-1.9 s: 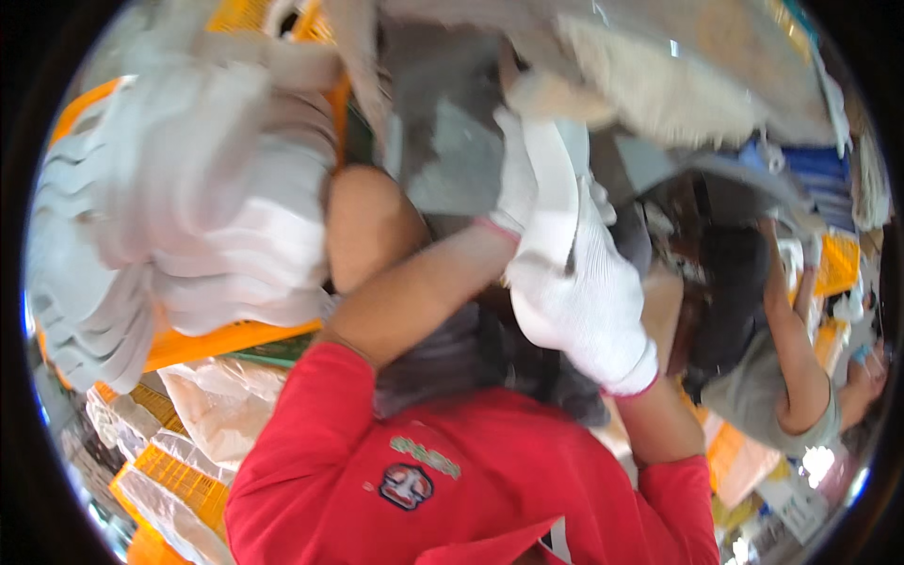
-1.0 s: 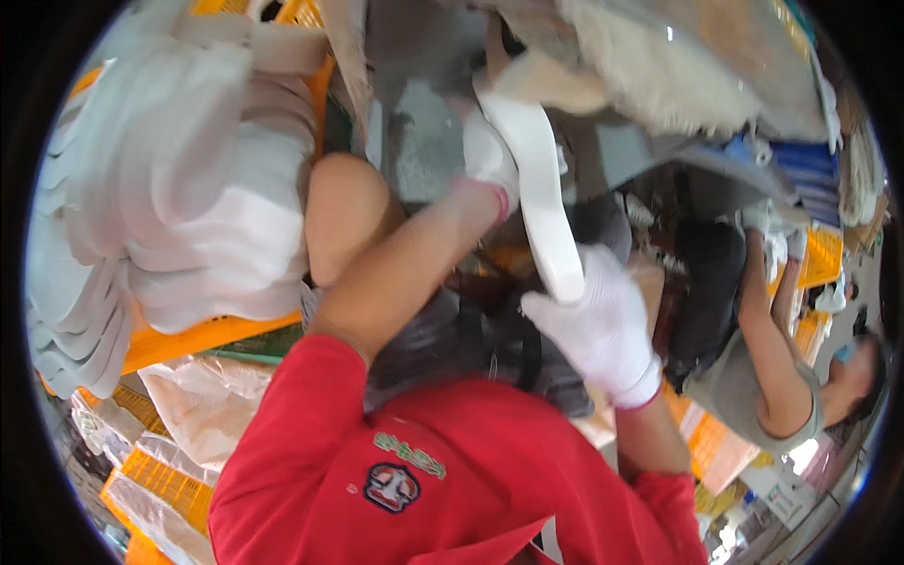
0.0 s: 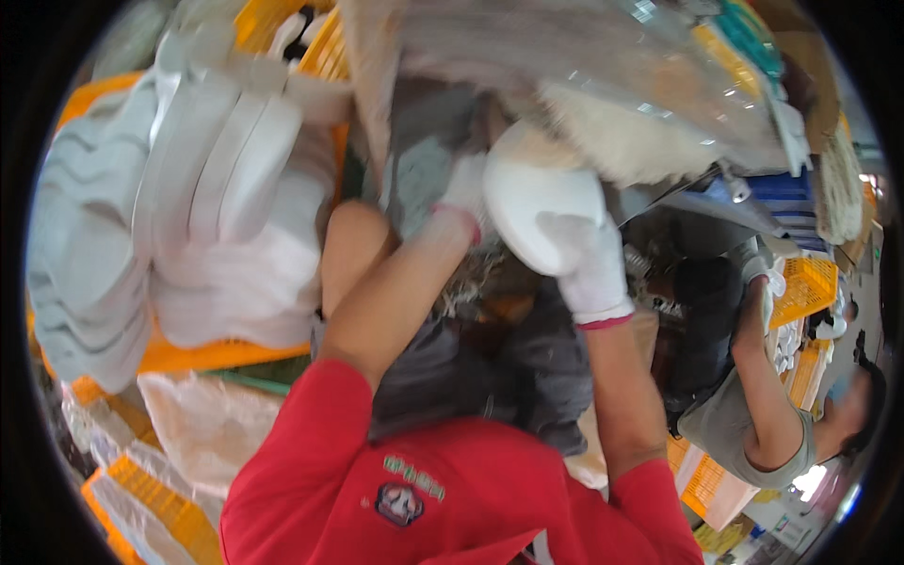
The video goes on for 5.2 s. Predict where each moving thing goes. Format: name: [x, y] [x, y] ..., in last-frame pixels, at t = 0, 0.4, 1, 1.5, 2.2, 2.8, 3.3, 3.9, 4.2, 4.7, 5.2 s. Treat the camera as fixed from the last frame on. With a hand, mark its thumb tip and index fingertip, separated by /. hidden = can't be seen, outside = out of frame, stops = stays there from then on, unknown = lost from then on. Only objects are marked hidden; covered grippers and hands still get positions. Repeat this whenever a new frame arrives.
white foam shoe sole: [534, 195] [537, 209] [526, 242] [543, 234] hidden hidden hidden hidden hidden hidden hidden
white foam shoe sole: [85, 271] [85, 271] [85, 271] [85, 271] hidden [316, 351] [580, 296] [545, 197] [562, 248] [583, 175] [591, 222]
left hand: [518, 188]/[507, 178] [512, 178]/[524, 174] [492, 174]/[524, 175] [511, 164]/[520, 169] [143, 278]/[121, 251] [501, 444]/[477, 406] [550, 241]/[553, 230] [498, 190]/[459, 165] [560, 212]/[546, 218] [539, 162]/[523, 154] [587, 182]/[586, 175]
right hand: [552, 242]/[552, 204] [564, 230]/[557, 203] [532, 298]/[541, 254] [546, 280]/[542, 251] [616, 347]/[626, 327] [529, 374]/[492, 339] [596, 375]/[615, 345] [601, 180]/[597, 175] [586, 188]/[593, 175] [616, 187]/[640, 168] [601, 269]/[612, 220]

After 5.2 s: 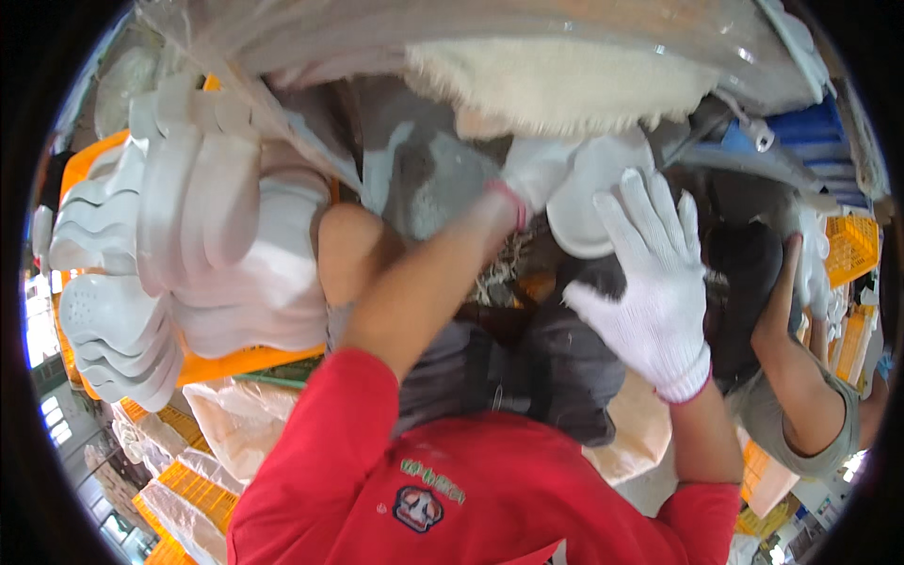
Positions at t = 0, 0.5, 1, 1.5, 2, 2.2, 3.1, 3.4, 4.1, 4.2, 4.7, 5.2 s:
white foam shoe sole: [596, 191] [512, 185] [529, 256] [513, 209] [515, 168] [506, 182] [505, 193] [494, 200] [553, 252] [632, 277] hidden hidden
white foam shoe sole: [110, 314] [110, 314] [110, 314] [110, 314] [110, 314] [110, 314] [110, 314] [110, 314] [110, 314] [110, 314] [92, 321] [92, 309]
left hand: [588, 146]/[588, 139] [482, 102]/[515, 103] [503, 132]/[539, 147] [472, 117]/[544, 138] [488, 108]/[516, 105] [511, 124]/[527, 121] [468, 93]/[530, 106] [529, 121]/[581, 135] [516, 203]/[517, 194] [447, 266]/[453, 240] [91, 322]/[90, 310] [84, 351]/[88, 331]
right hand: [607, 243]/[610, 185] [521, 223]/[517, 180] [493, 265]/[503, 184] [490, 271]/[510, 220] [507, 213]/[531, 175] [496, 211]/[524, 164] [507, 274]/[508, 253] [519, 295]/[511, 260] [557, 386]/[536, 379] [555, 331]/[545, 307] [561, 322]/[566, 285] [231, 390]/[175, 375]

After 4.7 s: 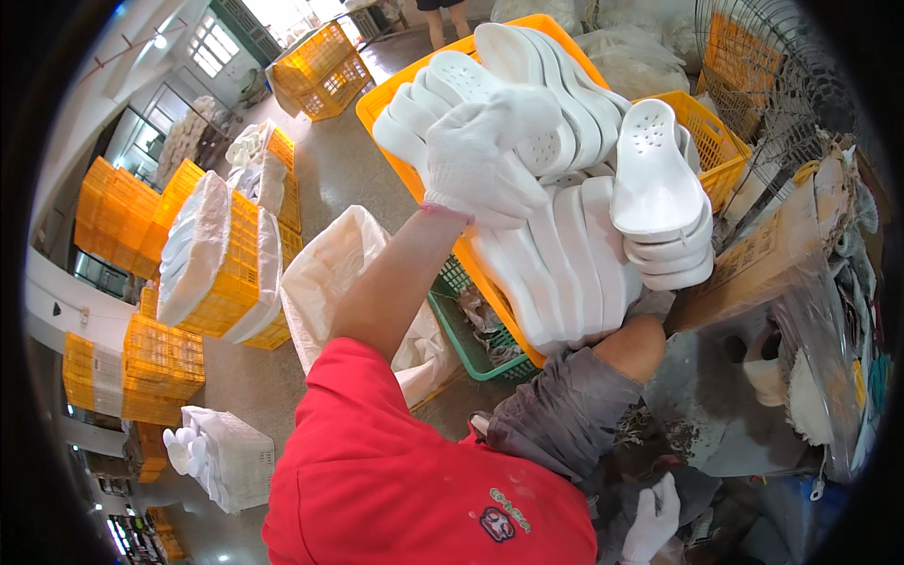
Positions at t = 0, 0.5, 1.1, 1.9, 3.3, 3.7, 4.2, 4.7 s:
white foam shoe sole: hidden [503, 173] [591, 92] [720, 492] [751, 415] [723, 460] [732, 411] [736, 399]
white foam shoe sole: [487, 113] [485, 106] [470, 136] [480, 143] stops
left hand: [521, 126]/[516, 117] [450, 105]/[470, 106] [477, 148]/[450, 117] [741, 440]/[735, 448] [731, 409]/[736, 385] [741, 441]/[738, 432] [744, 360]/[754, 375] [730, 385]/[733, 397]
right hand: [642, 498]/[665, 483] [530, 309]/[547, 257] [652, 271]/[663, 240] [667, 537]/[697, 536] [767, 436]/[779, 440] [749, 443]/[769, 434] [705, 438]/[726, 418] [723, 403]/[732, 396]

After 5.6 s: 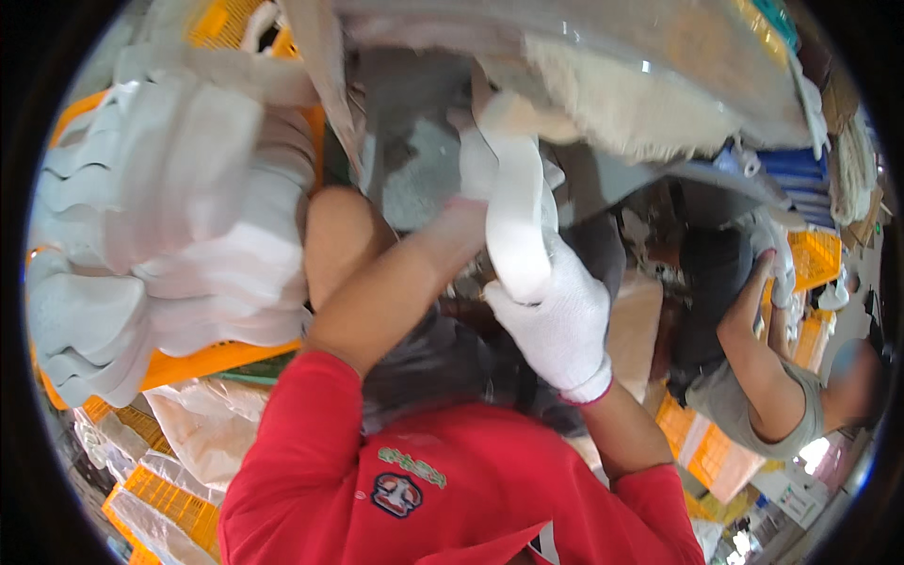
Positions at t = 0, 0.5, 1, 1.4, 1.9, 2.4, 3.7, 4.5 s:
white foam shoe sole: [517, 205] [524, 162] [526, 177] [550, 215] [535, 191] hidden hidden hidden
white foam shoe sole: [85, 314] [85, 314] [85, 314] [85, 314] [85, 314] [85, 314] [132, 331] [619, 250]
left hand: [490, 107]/[534, 113] [487, 115]/[507, 112] [456, 93]/[529, 110] [495, 107]/[520, 103] [515, 133]/[530, 128] [187, 327]/[148, 318] [249, 465]/[213, 439] [591, 170]/[583, 175]
right hand: [500, 269]/[522, 216] [484, 182]/[514, 155] [526, 261]/[530, 223] [578, 250]/[578, 217] [541, 226]/[555, 197] [648, 336]/[658, 327] [227, 377]/[212, 334] [617, 316]/[667, 276]

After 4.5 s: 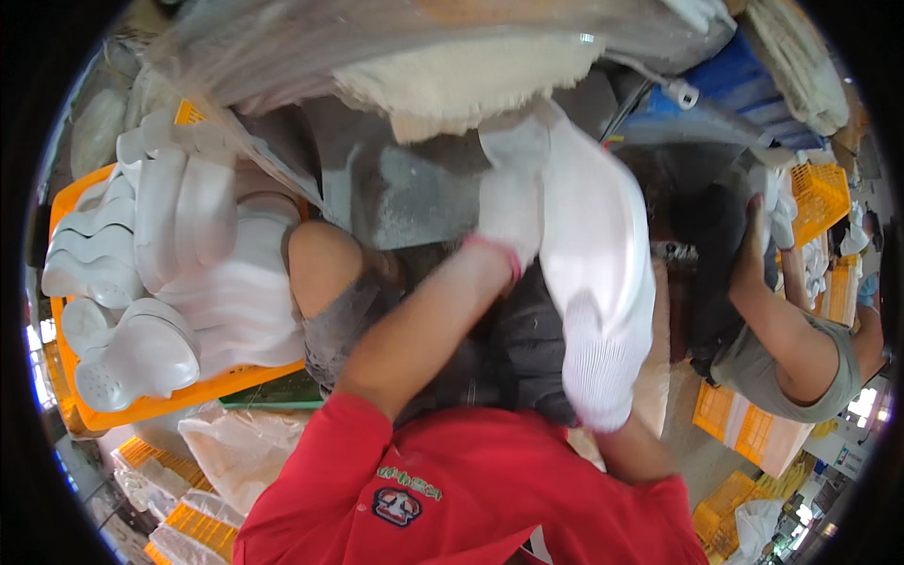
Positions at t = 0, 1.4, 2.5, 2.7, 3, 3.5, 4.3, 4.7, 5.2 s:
white foam shoe sole: [579, 226] [563, 145] [470, 168] [474, 184] [483, 205] [479, 222] [496, 233] [508, 244] [495, 210]
left hand: [535, 155]/[536, 162] [535, 143]/[527, 127] [419, 133]/[457, 122] [447, 137]/[468, 129] [467, 157]/[480, 158] [415, 142]/[494, 146] [430, 138]/[475, 140] [415, 140]/[459, 134] [443, 145]/[452, 134]
right hand: [578, 290]/[625, 238] [565, 181]/[622, 140] [474, 216]/[466, 186] [465, 206]/[455, 171] [432, 194]/[448, 163] [447, 286]/[474, 208] [451, 257]/[464, 219] [514, 295]/[515, 260] [496, 249]/[487, 200]

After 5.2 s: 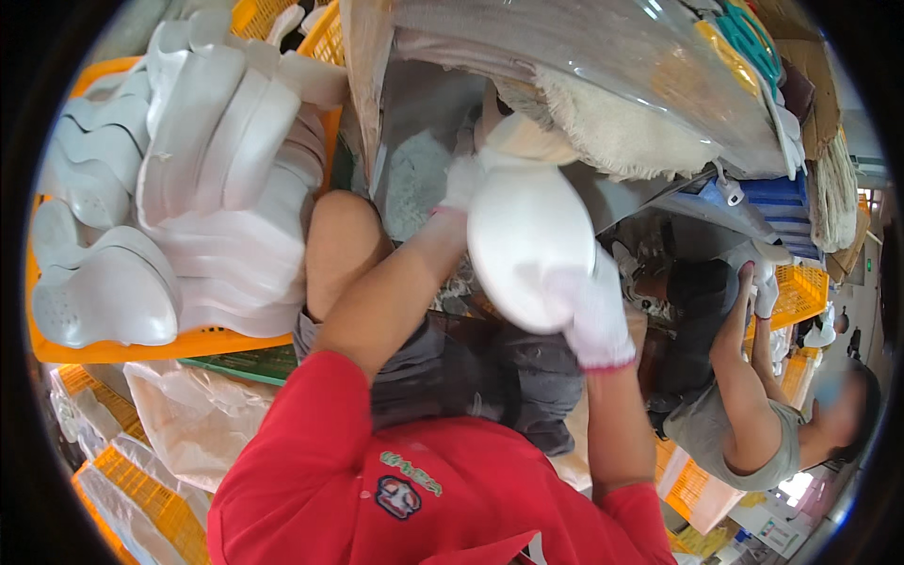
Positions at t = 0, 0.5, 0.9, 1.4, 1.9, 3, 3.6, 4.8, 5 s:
white foam shoe sole: [528, 237] [522, 265] [594, 216] [598, 212] [509, 230] hidden hidden hidden hidden
white foam shoe sole: [105, 299] [105, 299] [105, 299] [105, 299] [105, 299] hidden [77, 279] stops
white foam shoe sole: hidden hidden hidden hidden hidden [164, 296] [578, 306] [510, 213] [550, 252]
left hand: [496, 158]/[505, 150] [499, 167]/[515, 171] [543, 142]/[577, 148] [573, 152]/[601, 150] [460, 150]/[485, 153] unknown
right hand: [544, 281]/[543, 231] [542, 325]/[553, 285] [616, 253]/[611, 229] [620, 249]/[603, 231] [526, 286]/[536, 254] [233, 326]/[231, 302] [583, 372]/[590, 346] [591, 162]/[590, 168] [582, 198]/[583, 186]

